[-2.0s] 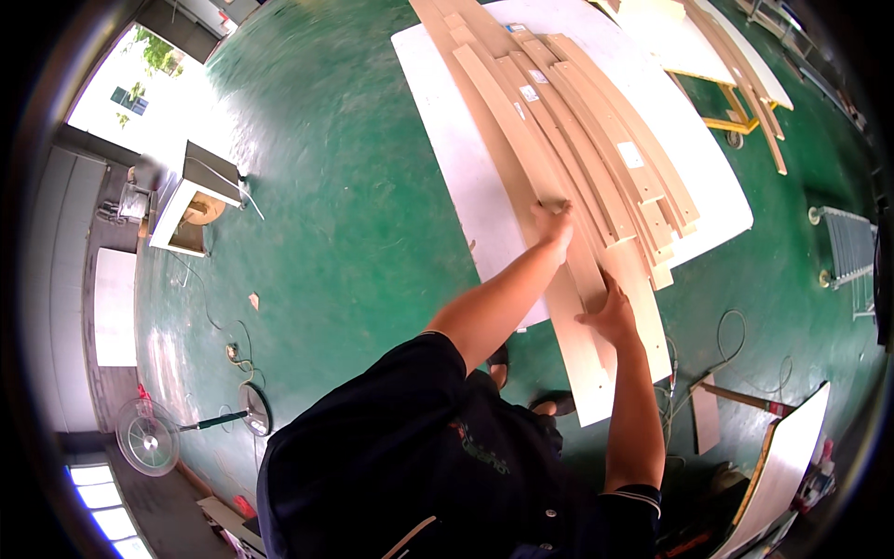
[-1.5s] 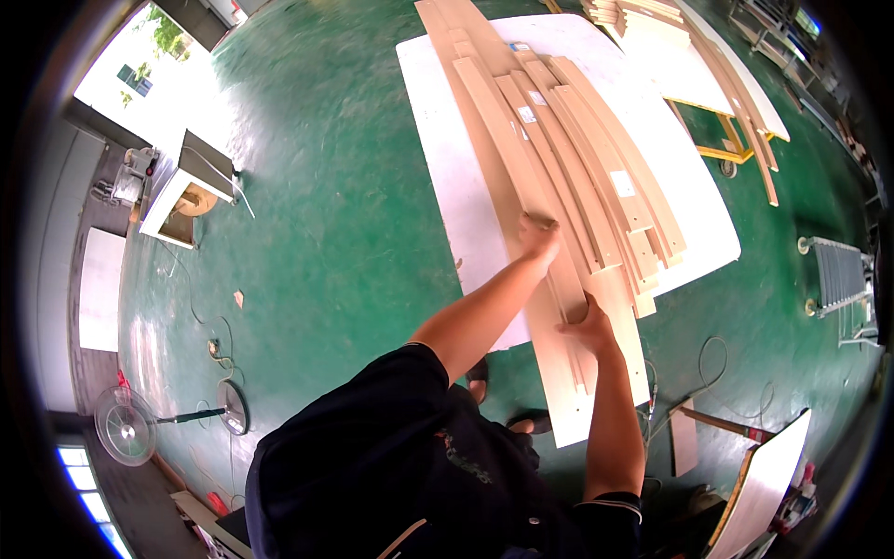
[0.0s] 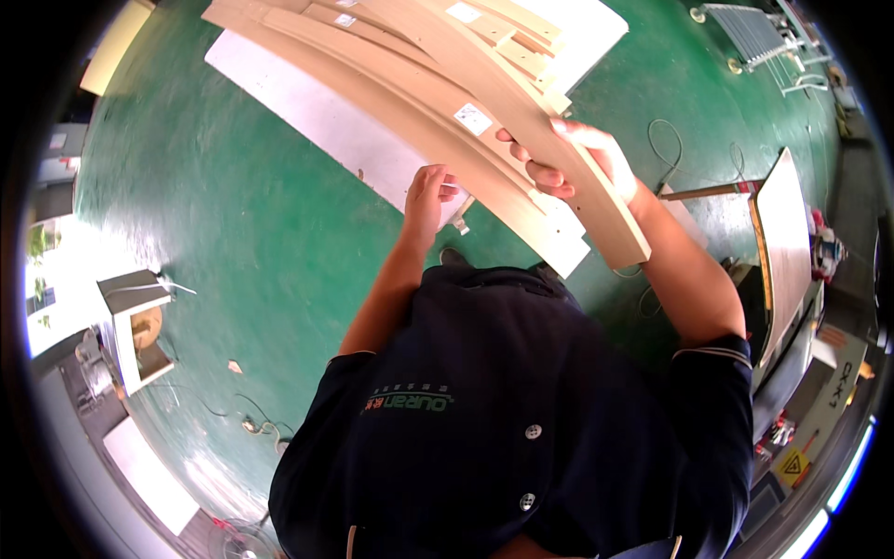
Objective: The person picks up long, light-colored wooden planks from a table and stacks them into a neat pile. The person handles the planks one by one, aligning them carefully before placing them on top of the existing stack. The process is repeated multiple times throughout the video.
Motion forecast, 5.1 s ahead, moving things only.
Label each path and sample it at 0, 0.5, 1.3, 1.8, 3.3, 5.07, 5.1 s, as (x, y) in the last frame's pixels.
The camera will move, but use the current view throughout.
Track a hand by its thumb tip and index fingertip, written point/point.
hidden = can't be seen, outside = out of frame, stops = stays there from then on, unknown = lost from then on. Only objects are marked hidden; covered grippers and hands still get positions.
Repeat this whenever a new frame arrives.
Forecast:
light wooden plank: (510, 98) (484, 87) (390, 100) (413, 128) (406, 97) (403, 83) (403, 83)
left hand: (440, 169)/(447, 169) (431, 181)/(446, 177) (422, 107)/(426, 73) (259, 75)/(278, 55) (304, 95)/(309, 93) (393, 299)/(396, 302) (393, 300)/(396, 303)
right hand: (557, 117)/(505, 135) (536, 172)/(534, 151) (567, 230)/(537, 171) (650, 284)/(642, 271) (597, 257)/(609, 241) (479, 131)/(501, 104) (479, 131)/(501, 104)

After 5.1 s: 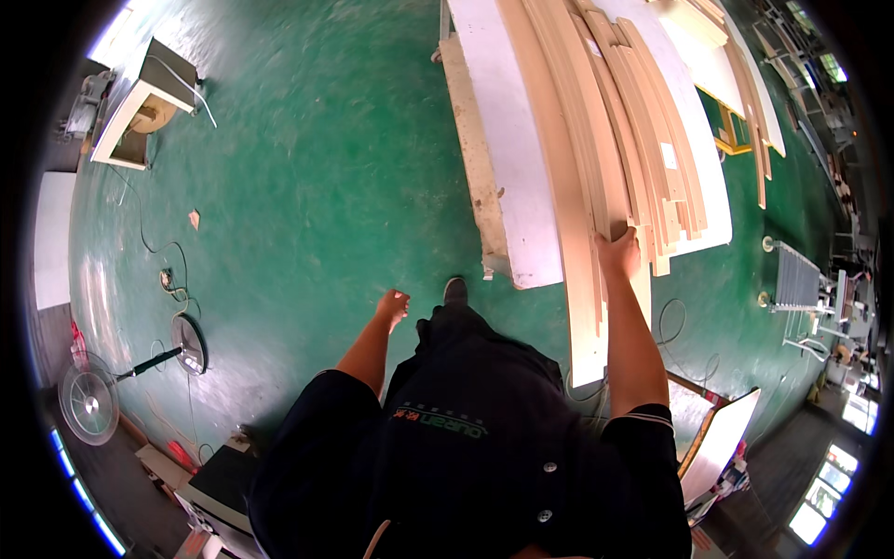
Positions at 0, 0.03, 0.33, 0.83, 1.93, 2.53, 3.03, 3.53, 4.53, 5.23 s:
light wooden plank: (576, 91) (576, 91) (576, 91) (576, 91) (576, 91) (576, 91) (576, 91) (576, 91) (576, 91) (616, 59)
bundle of light wooden planks: (578, 119) (578, 119) (578, 119) (578, 119) (578, 119) (578, 119) (578, 119) (578, 119) (578, 119) (604, 73)
left hand: (407, 294)/(405, 297) (407, 295)/(405, 298) (404, 292)/(402, 294) (418, 275)/(412, 273) (490, 334)/(482, 327) (437, 359)/(429, 351) (351, 402)/(350, 400) (345, 393)/(347, 390) (346, 266)/(348, 269) (527, 53)/(529, 67)
right hand: (598, 237)/(626, 233) (598, 237)/(626, 232) (599, 265)/(627, 249) (599, 355)/(617, 347) (567, 401)/(569, 397) (569, 369)/(571, 363) (512, 410)/(512, 410) (510, 380)/(512, 376) (602, 212)/(630, 188) (655, 217)/(680, 193)

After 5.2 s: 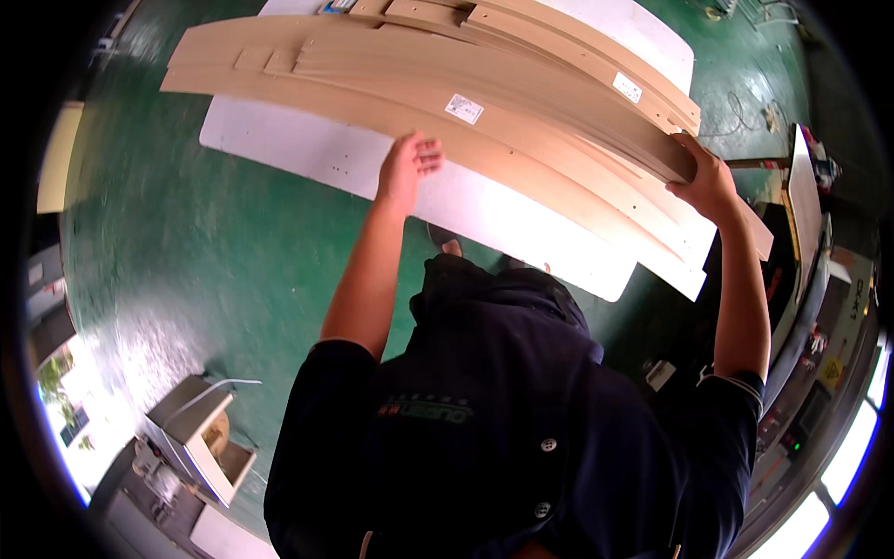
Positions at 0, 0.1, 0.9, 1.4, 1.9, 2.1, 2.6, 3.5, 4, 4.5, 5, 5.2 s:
light wooden plank: (524, 81) (524, 81) (466, 38) (443, 92) (484, 118) (488, 124) (476, 135) (418, 130) (418, 178) (468, 115) (530, 142) (513, 147)
bundle of light wooden planks: (520, 98) (517, 98) (456, 56) (439, 107) (474, 135) (400, 100) (395, 100) (420, 123) (425, 165) (473, 111) (527, 136) (513, 144)
left hand: (413, 133)/(425, 135) (397, 88)/(418, 92) (406, 24)/(415, 36) (426, 82)/(434, 109) (279, 68)/(268, 71) (290, 60)/(285, 66) (263, 60)/(252, 61) (252, 64)/(236, 72) (244, 71)/(235, 78) (323, 30)/(325, 24) (470, 144)/(479, 95) (494, 156)/(515, 124)
right hand: (675, 184)/(677, 137) (680, 192)/(681, 143) (656, 201)/(664, 158) (629, 221)/(635, 188) (634, 227)/(639, 194) (639, 233)/(644, 199) (629, 237)/(641, 203) (624, 227)/(622, 200) (614, 211)/(611, 185) (620, 224)/(627, 189) (663, 244)/(663, 223) (662, 236)/(661, 220)

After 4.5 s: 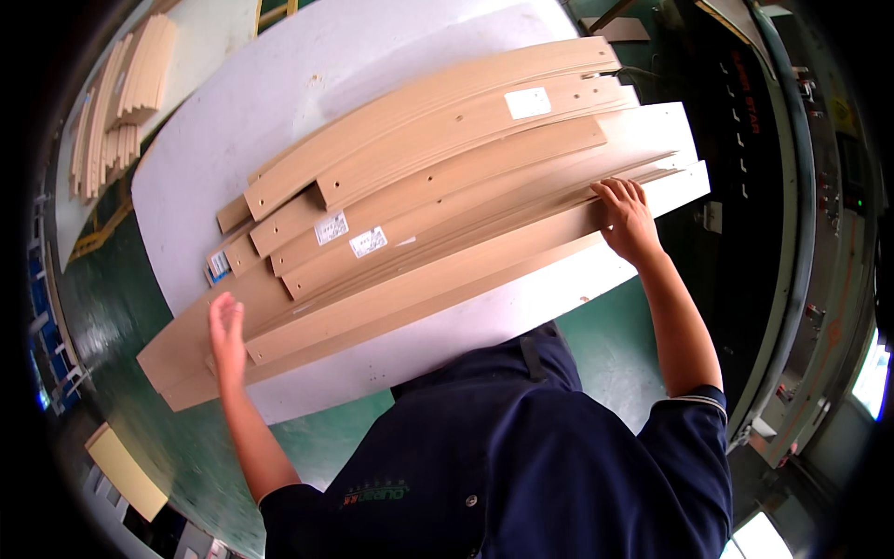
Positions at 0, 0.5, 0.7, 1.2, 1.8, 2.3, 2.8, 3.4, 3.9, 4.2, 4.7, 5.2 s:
light wooden plank: (426, 282) (492, 243) (477, 271) stops
bundle of light wooden planks: (423, 267) (483, 233) (474, 257) stops
left hand: (236, 307)/(229, 294) (452, 302)/(416, 261) (472, 270)/(460, 228) (448, 265)/(437, 223) (677, 169)/(669, 143) (650, 122)/(638, 106) (658, 107)/(642, 107) outside outside outside outside outside
right hand: (614, 218)/(598, 185) (654, 178)/(641, 161) (648, 172)/(637, 160) (632, 184)/(618, 152) (718, 182)/(720, 159) (693, 132)/(690, 122) (637, 41)/(632, 38) outside outside outside outside outside

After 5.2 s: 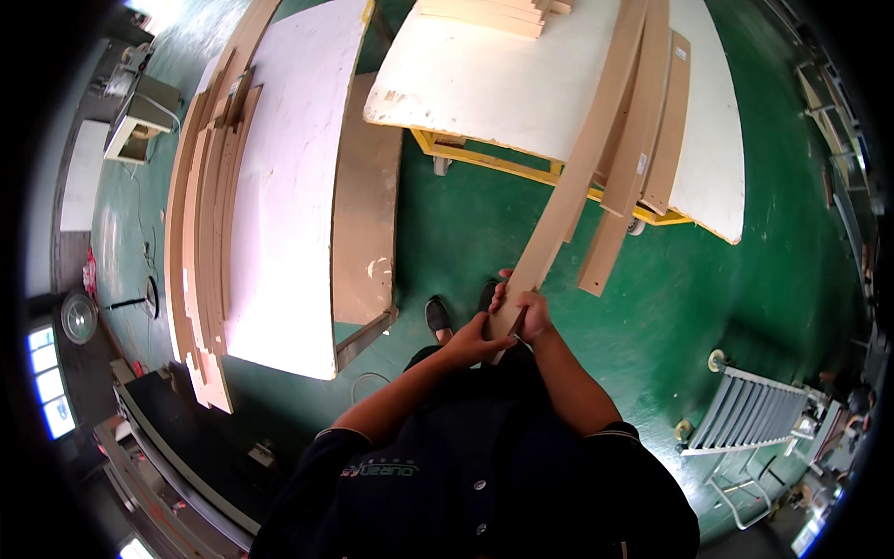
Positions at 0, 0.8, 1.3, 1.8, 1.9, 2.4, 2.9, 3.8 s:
long narrow wooden plank with white label: (598, 126) (564, 155) (555, 166) (579, 102) (584, 88) (574, 94) (553, 115) (274, 210)
left hand: (512, 344)/(495, 323) (482, 335)/(498, 324) (488, 283)/(495, 289) (486, 279)/(479, 285) (499, 283)/(473, 286) (482, 315)/(450, 299) (439, 355)/(411, 341) (366, 439)/(348, 435)
right hand: (520, 300)/(505, 271) (510, 283)/(515, 275) (504, 281)/(513, 275) (501, 276)/(510, 276) (502, 273)/(509, 271) (539, 155)/(524, 156) (487, 202)/(484, 202) (285, 336)/(285, 327)

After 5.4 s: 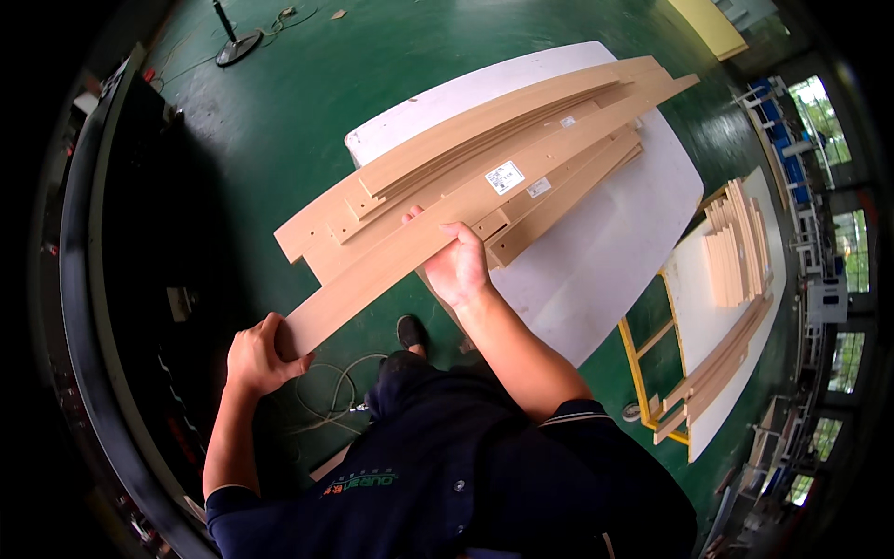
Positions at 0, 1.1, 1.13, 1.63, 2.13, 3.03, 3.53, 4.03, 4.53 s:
long narrow wooden plank with white label: (517, 170) (479, 134) (479, 132) (471, 135) (470, 137) (479, 146) (481, 171) stops
left hand: (306, 358)/(280, 331) (276, 301)/(254, 279) (273, 299)/(251, 278) (269, 304)/(253, 277) (273, 304)/(256, 277) (278, 312)/(260, 285) (305, 329)/(289, 304) (309, 312)/(295, 286) (317, 304)/(302, 279)
right hand: (445, 225)/(427, 207) (443, 234)/(448, 223) (447, 228)/(454, 216) (506, 171)/(496, 165) (509, 187)/(499, 166) (524, 165)/(519, 160) (524, 180)/(531, 165) (521, 238)/(519, 217) (524, 296)/(526, 277)

